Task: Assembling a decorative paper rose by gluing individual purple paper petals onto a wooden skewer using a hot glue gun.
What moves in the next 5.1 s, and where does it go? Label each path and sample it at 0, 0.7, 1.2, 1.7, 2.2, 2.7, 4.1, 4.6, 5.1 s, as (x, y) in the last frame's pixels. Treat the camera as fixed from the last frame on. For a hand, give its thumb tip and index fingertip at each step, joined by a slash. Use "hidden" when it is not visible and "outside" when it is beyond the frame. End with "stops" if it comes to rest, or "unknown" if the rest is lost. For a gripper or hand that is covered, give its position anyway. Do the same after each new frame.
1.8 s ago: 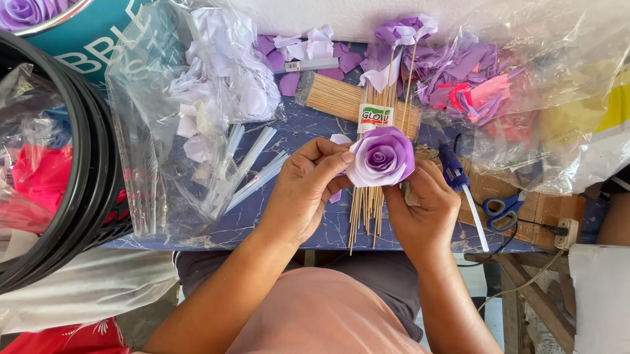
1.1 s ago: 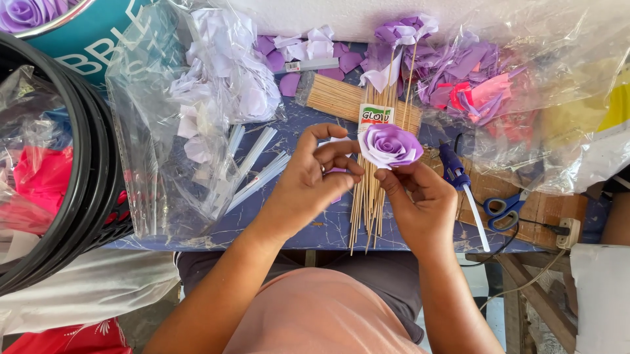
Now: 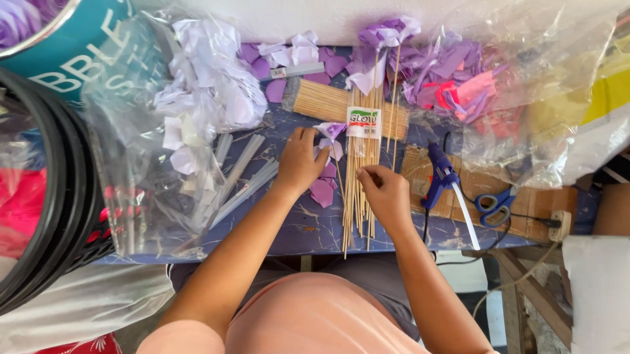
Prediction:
purple and white paper rose on a skewer: (331, 130) (327, 135) (327, 135) (327, 135) (327, 135) (327, 135) (367, 171) (357, 177) (355, 175)
blue hot glue gun: (442, 168) (459, 169) (383, 177) (352, 180) (435, 168) (440, 163) stops
white paper petal: (334, 148) (361, 156) (333, 157) (309, 154) (312, 160) (308, 160) (286, 186) (282, 176) hidden
left hand: (325, 147)/(317, 135) (323, 159)/(325, 152) (321, 164)/(317, 161) (314, 163)/(312, 161) (307, 167)/(303, 163) (300, 165)/(298, 166) (328, 174)/(323, 177) (327, 180)/(319, 171) (346, 202)/(317, 138)
right hand: (360, 173)/(359, 173) (427, 175)/(434, 181) (375, 185)/(384, 197) (358, 184)/(373, 199) (425, 178)/(425, 190) (408, 201)/(413, 204) (364, 183)/(368, 167) (360, 188)/(362, 183) (353, 191)/(355, 182)

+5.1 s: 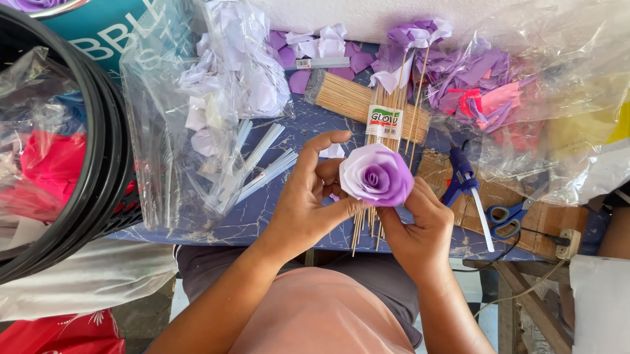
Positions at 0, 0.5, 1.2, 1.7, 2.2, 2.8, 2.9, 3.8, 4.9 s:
purple and white paper rose on a skewer: (376, 176) (370, 198) (380, 167) (366, 178) (381, 203) (433, 180) (439, 181) (413, 183) (403, 152)
light purple paper petal: (340, 190) (340, 190) (340, 190) (340, 190) (340, 190) (340, 190) (345, 196) (387, 179) (364, 162)
left hand: (372, 203)/(348, 136) (363, 192)/(369, 143) (381, 195)/(377, 170) (356, 169)/(355, 127) (372, 183)/(374, 150) (339, 191)/(350, 191) (340, 191)/(349, 188) (378, 187)/(371, 178) (347, 173)/(346, 157)
right hand: (376, 192)/(379, 183) (375, 201)/(381, 193) (376, 199)/(377, 193) (373, 192)/(373, 183) (379, 196)/(385, 193) (419, 192)/(427, 183) (424, 189)/(435, 178) (407, 195)/(417, 187) (391, 177)/(394, 174)

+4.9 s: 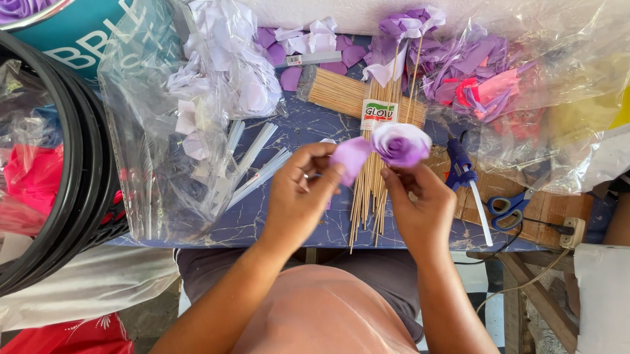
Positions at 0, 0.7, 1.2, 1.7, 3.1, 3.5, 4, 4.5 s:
purple and white paper rose on a skewer: (400, 145) (338, 128) (338, 128) (338, 128) (338, 128) (338, 128) (328, 135) (422, 173)
blue hot glue gun: (460, 164) (460, 164) (456, 177) (411, 192) (465, 168) stops
light purple paper petal: (349, 159) (346, 158) (381, 174) (381, 172) (337, 171) (307, 181) (305, 176) (348, 179)
left hand: (340, 169)/(338, 153) (324, 169)/(321, 168) (344, 184)/(340, 182) (348, 180)/(345, 178) (315, 176)/(309, 174) (296, 183)/(289, 176) (291, 176)/(286, 170) (346, 176)/(341, 173)
right hand: (387, 171)/(389, 167) (455, 197)/(449, 202) (434, 178)/(437, 191) (395, 196)/(405, 214) (368, 178)/(369, 175) (350, 139)/(344, 142) (332, 154)/(329, 153) (414, 183)/(413, 176)

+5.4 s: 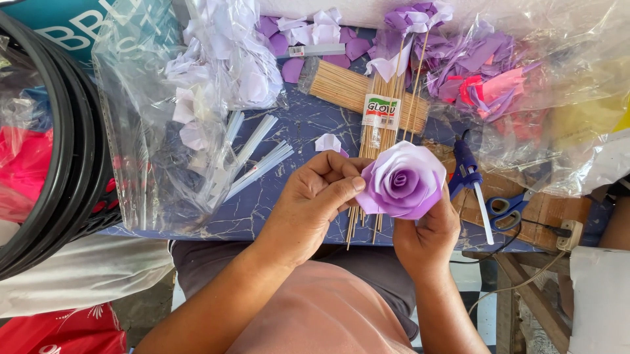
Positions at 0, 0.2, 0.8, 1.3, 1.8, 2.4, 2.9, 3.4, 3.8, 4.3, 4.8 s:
purple and white paper rose on a skewer: (404, 180) (399, 187) (389, 179) (368, 167) (359, 169) (361, 169) (358, 174) (353, 157) (346, 122) stops
blue hot glue gun: (466, 165) (466, 165) (466, 165) (466, 165) (466, 165) (466, 165) (466, 165) (466, 165) (466, 165) (466, 165) (462, 178)
purple paper petal: (325, 195) (325, 195) (325, 195) (325, 195) (325, 195) (325, 195) (325, 195) (325, 195) (325, 195) (328, 185) (359, 180)
left hand: (366, 180)/(360, 180) (369, 183)/(360, 183) (379, 217)/(364, 157) (376, 189)/(368, 179) (362, 176)/(344, 176) (358, 195)/(347, 174) (357, 181)/(341, 182) (362, 172)/(348, 167) (323, 176)/(330, 173) (327, 187)/(328, 185) (353, 181)/(373, 170)
right hand: (404, 190)/(406, 183) (396, 193)/(400, 185) (401, 195)/(401, 178) (374, 197)/(374, 198) (375, 199)/(368, 199) (381, 195)/(372, 195) (369, 198)/(364, 196) (357, 193)/(356, 190) (350, 153)/(351, 150) (463, 200)/(452, 209) (444, 179)/(443, 189)

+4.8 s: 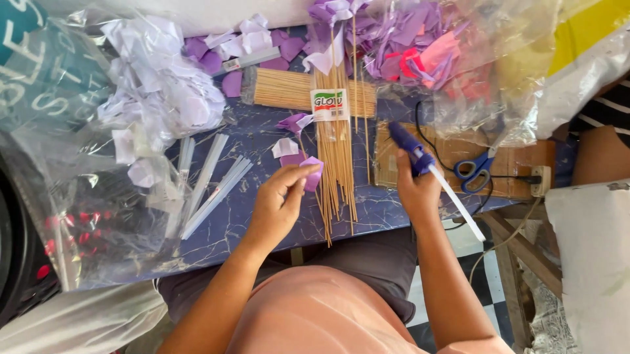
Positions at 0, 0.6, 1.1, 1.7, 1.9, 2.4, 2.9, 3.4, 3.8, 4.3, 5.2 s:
purple and white paper rose on a skewer: (295, 123) (295, 123) (295, 123) (295, 123) (295, 123) (297, 124) (321, 106) (307, 147) (310, 152) (305, 157) (285, 160)
blue hot glue gun: (411, 148) (317, 172) (309, 189) (406, 145) (408, 146) (398, 146) stops
purple paper petal: (311, 174) (284, 159) (286, 158) (285, 162) (279, 162) (265, 173) (261, 153) (279, 163) (280, 159) hidden hidden
left hand: (305, 177)/(321, 162) (280, 165)/(281, 166) (280, 163)/(281, 165) (278, 171)/(276, 170) (273, 171)/(276, 173) (258, 183)/(251, 178) (256, 162)/(249, 164) (280, 160)/(270, 162) (277, 157)/(273, 156) (288, 171)/(265, 134) (284, 164)/(282, 136)
right hand: (400, 153)/(402, 163) (331, 171)/(350, 189) (320, 190)/(345, 204) (396, 155)/(400, 160) (389, 167)/(419, 162) (299, 139)/(302, 139) (316, 126)/(321, 119) (313, 153)/(318, 143) (320, 154)/(325, 151) (316, 156)/(320, 155) (310, 165)/(310, 163)

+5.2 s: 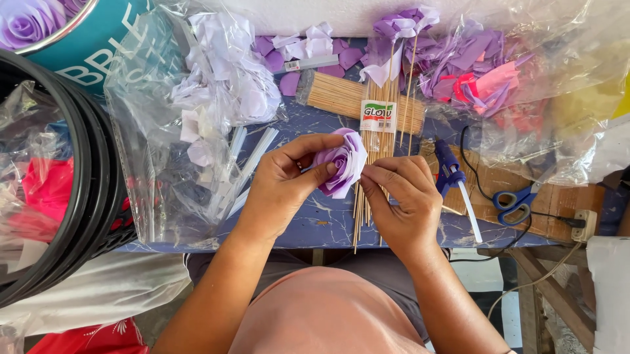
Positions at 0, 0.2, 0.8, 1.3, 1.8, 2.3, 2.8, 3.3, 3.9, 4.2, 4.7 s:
purple and white paper rose on a skewer: (341, 162) (362, 156) (369, 184) (345, 127) (397, 170) (353, 135) (345, 130) stops
blue hot glue gun: (447, 165) (447, 165) (447, 165) (447, 165) (447, 165) (447, 165) (447, 165) (456, 177) (397, 197) (393, 209) (466, 163)
purple paper petal: (339, 165) (339, 165) (339, 165) (339, 165) (343, 170) (310, 170) (311, 174) (344, 182) stops
left hand: (340, 166)/(341, 140) (315, 152)/(322, 120) (368, 204)/(337, 128) (333, 168)/(342, 161) (332, 169)/(335, 166) (301, 169)/(312, 164) (304, 175)/(307, 169) (330, 185)/(332, 180) (340, 185)/(338, 185) (341, 185)/(339, 184) (335, 186)/(334, 185)
right hand: (361, 171)/(363, 169) (378, 171)/(378, 169) (365, 184)/(368, 179) (357, 164)/(355, 161) (385, 184)/(383, 176) (366, 183)/(363, 178) (418, 198)/(418, 203) (435, 175)/(434, 189) (381, 201)/(392, 222) (377, 216)/(389, 232) (454, 173)/(450, 182)

